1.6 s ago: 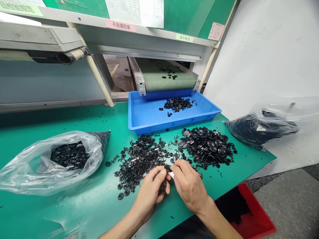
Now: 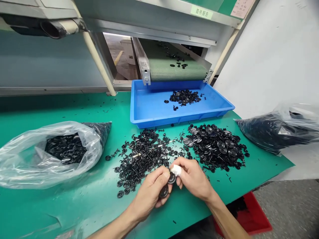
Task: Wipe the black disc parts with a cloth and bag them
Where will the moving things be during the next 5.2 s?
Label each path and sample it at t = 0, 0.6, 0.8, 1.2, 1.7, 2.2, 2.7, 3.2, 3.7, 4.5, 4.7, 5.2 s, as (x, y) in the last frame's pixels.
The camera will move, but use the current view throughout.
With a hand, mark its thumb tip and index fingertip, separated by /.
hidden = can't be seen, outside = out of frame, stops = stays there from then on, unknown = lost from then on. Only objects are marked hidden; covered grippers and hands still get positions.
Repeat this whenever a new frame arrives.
first handful of black discs: (164, 190) (162, 196) (160, 193) (158, 190) (165, 189) (162, 182) (154, 193) (144, 214) (133, 203) (141, 186) (141, 190) (143, 195)
black plastic disc: (171, 178) (172, 185) hidden hidden hidden hidden hidden hidden hidden hidden hidden hidden
black plastic disc: hidden hidden hidden (166, 152) (174, 153) (173, 157) (164, 180) (154, 205) (145, 194) hidden hidden hidden
black plastic disc: hidden hidden hidden hidden hidden hidden hidden hidden hidden (161, 162) (155, 171) hidden
left hand: (170, 171)/(169, 186) (170, 175)/(176, 178) (165, 168)/(171, 182) (167, 173)/(169, 175) (173, 173)/(171, 181) (168, 167)/(170, 169) (160, 177)/(161, 186) (152, 199)/(154, 205) (144, 183)/(151, 188) (152, 163)/(154, 172) (152, 163)/(152, 175) (156, 171)/(154, 185)
right hand: (176, 169)/(170, 172) (174, 152)/(166, 152) (169, 149)/(165, 152) (174, 150)/(169, 152) (178, 155)/(171, 150) (179, 163)/(172, 154) (171, 182)/(159, 180) (155, 155)/(139, 155) (161, 150)/(151, 151) (163, 156)/(159, 158) (159, 162)/(152, 164) (163, 174)/(153, 167)

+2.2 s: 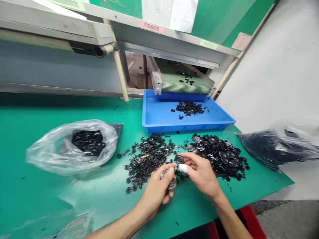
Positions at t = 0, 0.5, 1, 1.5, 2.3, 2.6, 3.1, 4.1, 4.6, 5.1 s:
first handful of black discs: (169, 181) (162, 189) (153, 206) (144, 195) (151, 182) (151, 185) (153, 189) (273, 137) (316, 118) hidden
thin cream-handled trimming knife: (146, 157) (146, 157) (146, 156) (153, 155) stops
black plastic disc: (179, 160) (171, 179) (162, 199) (154, 189) hidden hidden hidden hidden hidden hidden
black plastic disc: hidden hidden hidden hidden (169, 162) (164, 170) hidden hidden hidden hidden
left hand: (175, 167)/(176, 170) (169, 174)/(168, 185) (162, 193)/(162, 201) (155, 179)/(160, 184) (162, 162)/(162, 171) (162, 162)/(160, 173) (165, 169)/(162, 182) unknown
right hand: (185, 165)/(178, 157) (177, 182)/(166, 178) (163, 156)/(148, 155) (168, 153)/(159, 153) (171, 157)/(167, 158) (167, 163)/(161, 163) (170, 173)/(162, 166) (186, 168)/(181, 158) unknown

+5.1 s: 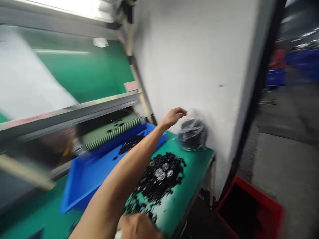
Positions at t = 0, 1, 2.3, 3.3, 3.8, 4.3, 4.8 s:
black plastic disc: hidden hidden hidden hidden (118, 236) outside outside
left hand: (185, 113)/(190, 113) outside outside outside outside (128, 235)/outside outside
right hand: (125, 233)/(124, 233) (84, 232)/outside outside outside (123, 238)/(115, 233) outside outside

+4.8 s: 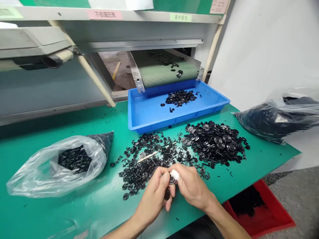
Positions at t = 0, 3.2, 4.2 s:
second handful of black discs: (167, 193) (169, 203) (186, 187)
left hand: (168, 173)/(171, 181) (184, 183)/(186, 196) (192, 170)/(191, 188)
right hand: (178, 174)/(170, 174) (203, 157)/(196, 156) (197, 182)/(192, 175)

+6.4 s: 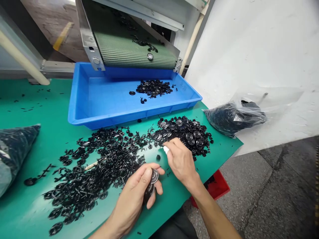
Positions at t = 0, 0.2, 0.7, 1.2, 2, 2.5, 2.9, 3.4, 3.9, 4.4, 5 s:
second handful of black discs: (150, 186) (147, 189) (156, 193) (158, 190) (160, 185) (158, 191) (161, 192) (156, 189) (161, 185) (162, 173) (158, 174)
black plastic disc: hidden (165, 146) (162, 175) hidden hidden hidden hidden hidden hidden hidden hidden
black plastic disc: hidden hidden (175, 158) (175, 158) (175, 159) (168, 167) (165, 181) (160, 175) hidden hidden hidden
black plastic disc: hidden hidden hidden hidden hidden hidden hidden hidden (168, 172) (166, 166) hidden
left hand: (153, 166)/(159, 169) (151, 165)/(158, 174) (164, 174)/(164, 179) (166, 178)/(165, 177) (163, 173)/(162, 173) (168, 171)/(166, 178) (169, 176)/(161, 193) (165, 169)/(166, 168) (171, 162)/(165, 180) (168, 159)/(164, 176) (162, 153)/(167, 164)
right hand: (171, 149)/(163, 146) (172, 150)/(165, 144) (171, 176)/(164, 177) (173, 185)/(165, 183) (180, 167)/(172, 164) (178, 169)/(173, 170) (170, 182)/(162, 180) (192, 156)/(184, 153) (177, 176)/(168, 178) (172, 165)/(163, 160) (183, 154)/(175, 151)

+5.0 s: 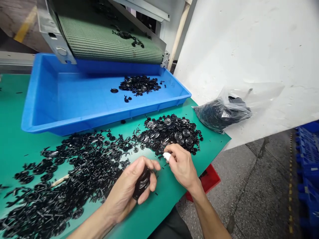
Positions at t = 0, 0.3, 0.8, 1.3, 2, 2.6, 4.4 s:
second handful of black discs: (142, 183) (144, 186) (148, 187) (147, 183) (144, 189) (145, 186) (145, 175)
black plastic disc: hidden (160, 161) (159, 168) (154, 166) (154, 174) hidden hidden
black plastic disc: hidden hidden hidden hidden (159, 153) (161, 161) hidden
left hand: (146, 158)/(153, 170) (155, 160)/(157, 171) (159, 163)/(157, 180) (155, 163)/(156, 179) (150, 171)/(158, 168) (156, 160)/(154, 175) (155, 157)/(151, 172)
right hand: (172, 156)/(163, 154) (171, 165)/(162, 167) (162, 172)/(157, 162) (167, 158)/(156, 152) (168, 155)/(159, 150) (162, 165)/(157, 157) (174, 154)/(168, 154)

